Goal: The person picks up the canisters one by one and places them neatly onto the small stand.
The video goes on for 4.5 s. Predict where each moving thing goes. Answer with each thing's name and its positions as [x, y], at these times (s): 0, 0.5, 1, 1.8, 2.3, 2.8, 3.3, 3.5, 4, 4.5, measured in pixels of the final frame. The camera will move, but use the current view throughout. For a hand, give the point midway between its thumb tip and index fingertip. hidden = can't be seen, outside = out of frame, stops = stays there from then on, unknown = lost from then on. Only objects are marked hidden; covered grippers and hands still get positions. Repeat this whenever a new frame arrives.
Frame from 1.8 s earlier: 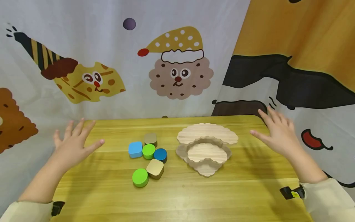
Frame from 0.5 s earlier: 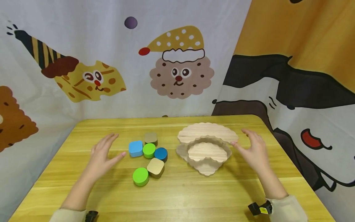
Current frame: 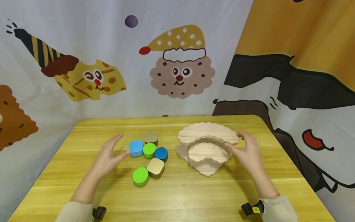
light blue square canister: [136, 149] [136, 149] [136, 149] [136, 148] [136, 148] [134, 149] [131, 148] [132, 147] [135, 145] [143, 143]
left hand: [126, 143] [130, 144] [134, 146] [134, 147] [135, 147] [133, 147] [130, 147] [130, 146] [134, 144] [143, 143]

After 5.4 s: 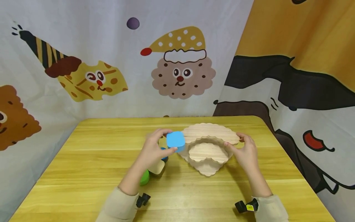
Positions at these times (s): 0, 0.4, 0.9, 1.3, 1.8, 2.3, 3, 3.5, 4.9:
light blue square canister: [176, 141] [189, 138] [208, 132] [218, 130] [228, 129] [231, 131] stops
left hand: [176, 141] [189, 138] [208, 131] [219, 129] [228, 127] [232, 129] [235, 130] [235, 130] [205, 140]

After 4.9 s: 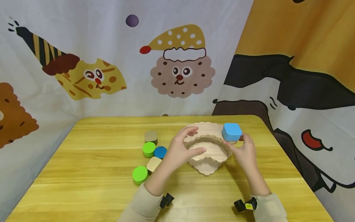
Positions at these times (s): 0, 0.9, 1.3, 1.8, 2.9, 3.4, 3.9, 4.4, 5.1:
green round canister: [140, 175] [140, 175] [140, 175] [140, 175] [140, 176] [140, 176] [140, 175] [141, 172] [146, 167]
left hand: [204, 139] [170, 151] [159, 158] [146, 163] [142, 174] [144, 176] [143, 175] [144, 172] [149, 166]

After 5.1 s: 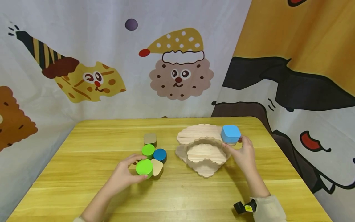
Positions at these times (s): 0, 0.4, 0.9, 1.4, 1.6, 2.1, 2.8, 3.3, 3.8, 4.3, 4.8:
green round canister: [145, 169] [152, 164] [163, 157] [176, 148] [181, 144] [193, 135] [205, 126] [212, 125] [213, 126] stops
left hand: [148, 168] [157, 163] [168, 155] [180, 147] [185, 142] [197, 133] [209, 123] [217, 123] stops

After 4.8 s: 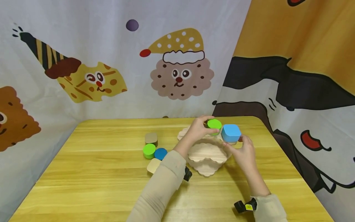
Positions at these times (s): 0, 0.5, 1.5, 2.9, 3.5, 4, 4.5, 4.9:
left hand: [218, 124] [215, 123] [183, 136] [156, 163] [156, 167] stops

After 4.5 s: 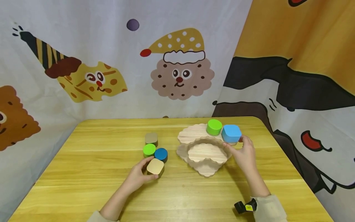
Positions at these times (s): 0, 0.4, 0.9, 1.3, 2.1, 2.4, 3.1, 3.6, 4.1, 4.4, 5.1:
gold square canister: [155, 168] [155, 169] [156, 166] [158, 162] [166, 148] [173, 143] [187, 131] [194, 124] [198, 125] stops
left hand: [157, 167] [157, 168] [157, 166] [160, 161] [169, 147] [176, 141] [190, 129] [196, 122] [200, 122] stops

